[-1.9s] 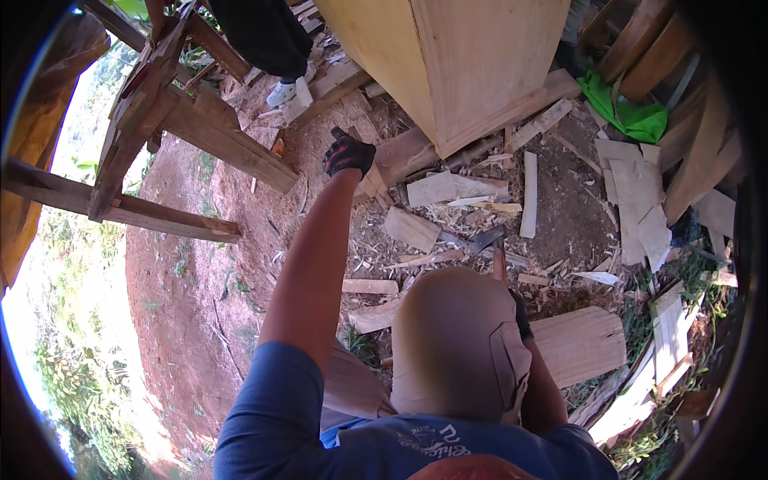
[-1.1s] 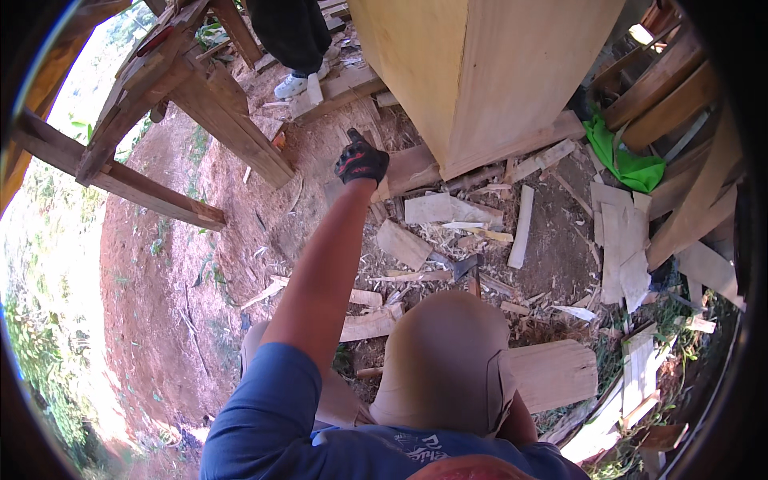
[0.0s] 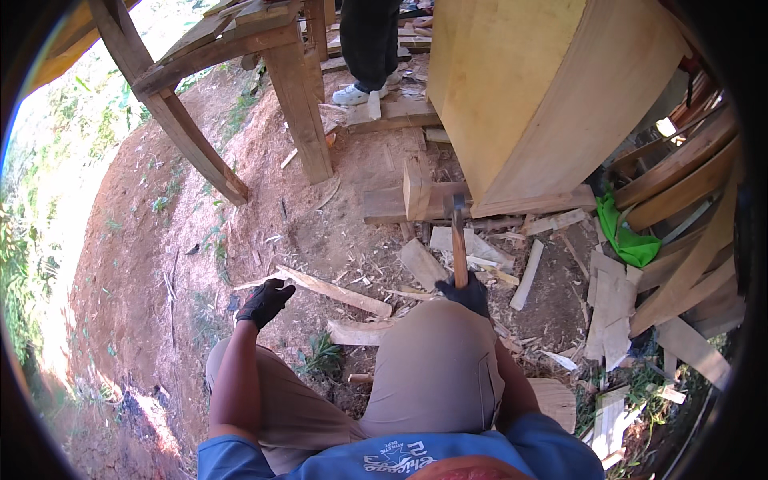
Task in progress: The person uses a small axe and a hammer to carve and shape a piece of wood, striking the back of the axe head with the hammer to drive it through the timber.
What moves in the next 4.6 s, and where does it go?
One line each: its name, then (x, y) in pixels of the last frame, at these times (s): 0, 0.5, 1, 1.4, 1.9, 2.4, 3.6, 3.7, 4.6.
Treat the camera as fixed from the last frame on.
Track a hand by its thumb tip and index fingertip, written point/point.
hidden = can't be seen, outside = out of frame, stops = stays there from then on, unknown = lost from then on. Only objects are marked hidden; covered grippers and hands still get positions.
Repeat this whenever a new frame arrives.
small axe with wooden handle: (460, 246) (444, 218) (661, 112) (435, 227) (447, 219) (442, 228) (456, 250) (453, 249) (449, 236)
short pale wooden block: (415, 187) (415, 187) (415, 187) (415, 187) (423, 186) (422, 195) (428, 200) (428, 201) (418, 191)
left hand: (292, 290)/(283, 288) (284, 301)/(269, 294) (296, 305)/(278, 293) (277, 316)/(261, 306) (283, 313)/(270, 302) (353, 282)/(340, 267) (428, 209)/(426, 160) (430, 211)/(429, 162) (425, 227)/(399, 203)
right hand: (442, 284)/(454, 285) (431, 244)/(438, 252) (556, 111)/(553, 132) (428, 252)/(433, 260) (432, 247)/(437, 257) (431, 258)/(432, 269) (445, 283)/(453, 290) (440, 282)/(448, 290) (435, 268)/(440, 278)

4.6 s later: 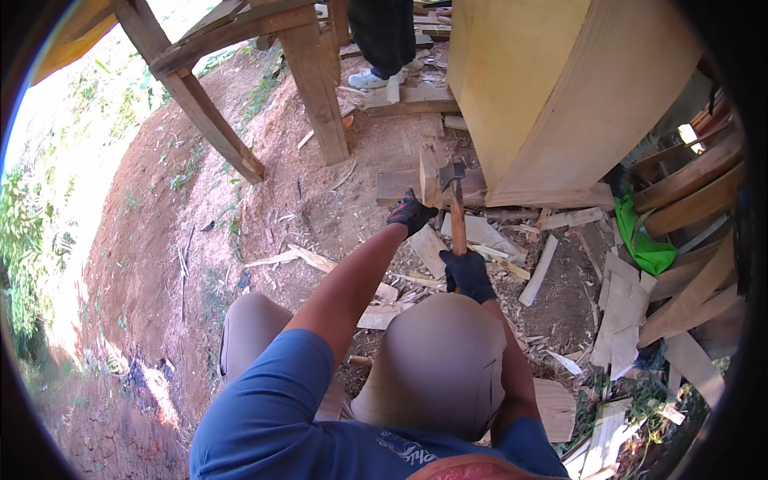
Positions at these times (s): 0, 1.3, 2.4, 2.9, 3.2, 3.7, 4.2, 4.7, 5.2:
small axe with wooden handle: (458, 222) (459, 214) (458, 204) (465, 192) (678, 53) (468, 203) (466, 203) (465, 218) (457, 220)
short pale wooden block: (431, 176) (435, 166) (437, 167) (437, 167) (437, 167) (442, 166) (443, 167) (443, 172) (450, 179)
left hand: (436, 212)/(411, 187) (437, 188)/(428, 188) (419, 225)/(408, 200) (333, 285)/(326, 271) (329, 284)/(320, 270) (315, 292)/(304, 277) (323, 290)/(314, 277) (422, 212)/(411, 168) (454, 187)/(445, 141)
right hand: (443, 253)/(447, 264) (443, 241)/(445, 252) (445, 232)/(454, 237) (452, 215)/(461, 223) (603, 65)/(591, 88) (448, 226)/(451, 236) (449, 227)/(452, 236) (453, 241)/(455, 252) (442, 247)/(443, 251)

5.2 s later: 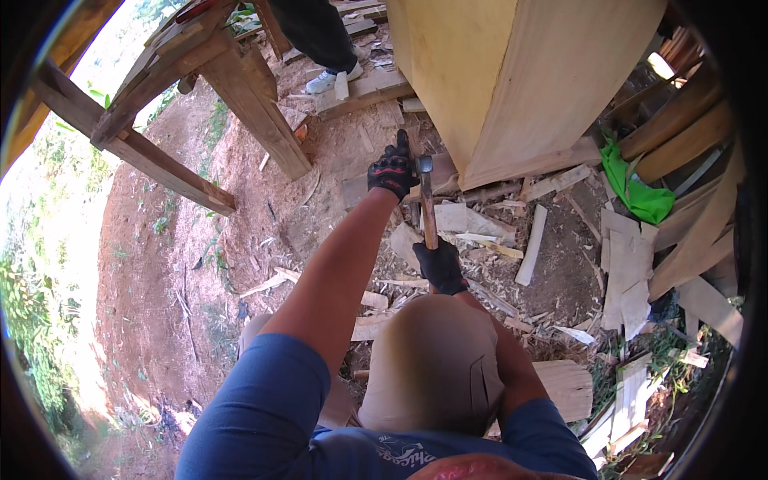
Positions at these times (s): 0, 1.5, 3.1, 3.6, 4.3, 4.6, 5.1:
small axe with wooden handle: (428, 214) (446, 228) (439, 196) (443, 204) (437, 146) (432, 207) (436, 197)
short pale wooden block: (410, 172) (399, 165) (405, 160) (407, 163) (381, 98) (392, 168) (379, 132)
left hand: (417, 180)/(396, 132) (360, 221)/(333, 180) (278, 315)/(266, 302) (279, 318)/(270, 306) (274, 323)/(261, 311) (280, 317)/(269, 307) (300, 311)/(286, 290)
right hand: (417, 247)/(421, 248) (434, 265)/(447, 261) (426, 226)/(430, 236) (430, 234)/(433, 244) (415, 186)/(425, 198) (425, 238)/(432, 244) (418, 233)/(427, 242)

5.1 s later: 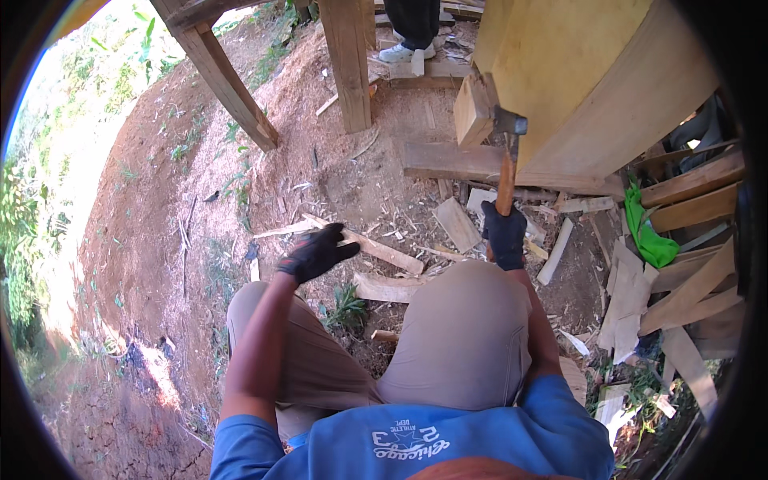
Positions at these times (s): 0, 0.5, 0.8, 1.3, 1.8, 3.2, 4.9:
small axe with wooden handle: (508, 178) (500, 174) (496, 173) (490, 170) (490, 182) (466, 188) (558, 115)
short pale wooden block: (475, 108) (471, 123) (469, 131) (465, 143) (467, 141) (463, 142) (471, 138)
left hand: (355, 248)/(338, 227) (713, 163)/(694, 94) (679, 163)/(658, 102) (496, 189)/(487, 186) (500, 196)/(481, 192) (465, 117)/(450, 135) (575, 149)/(551, 135)

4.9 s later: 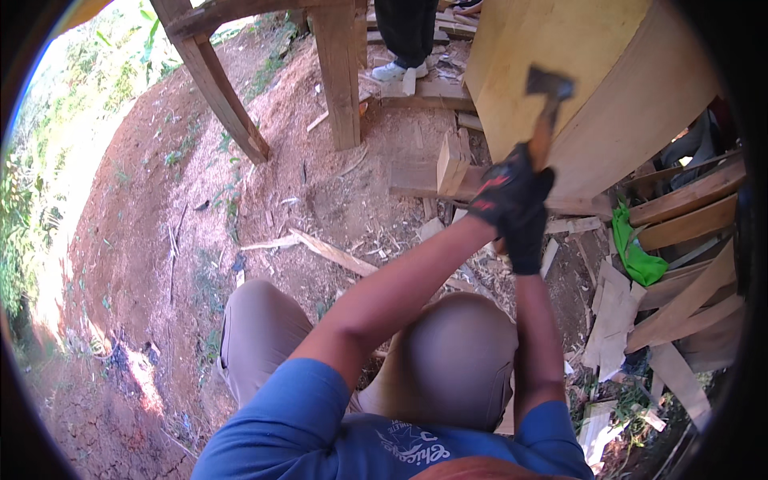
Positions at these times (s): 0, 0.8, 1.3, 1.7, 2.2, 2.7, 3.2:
small axe with wooden handle: (541, 139) (484, 198) (474, 220) (473, 229) (445, 214) (482, 214) (504, 272)
short pale wooden block: (452, 162) (454, 167) (461, 173) (468, 173) (444, 172) (441, 172) (408, 170)
left hand: (556, 174)/(533, 159) (493, 210)/(480, 213) (465, 148)/(447, 132) (475, 151)/(463, 136) (455, 140)/(441, 130) (442, 146)/(435, 134) (400, 141)/(400, 144)
right hand: (499, 198)/(505, 190) (467, 235)/(472, 246) (460, 248)/(465, 256) (458, 247)/(461, 251) (444, 236)/(446, 240) (480, 255)/(480, 257) (490, 308)/(496, 309)

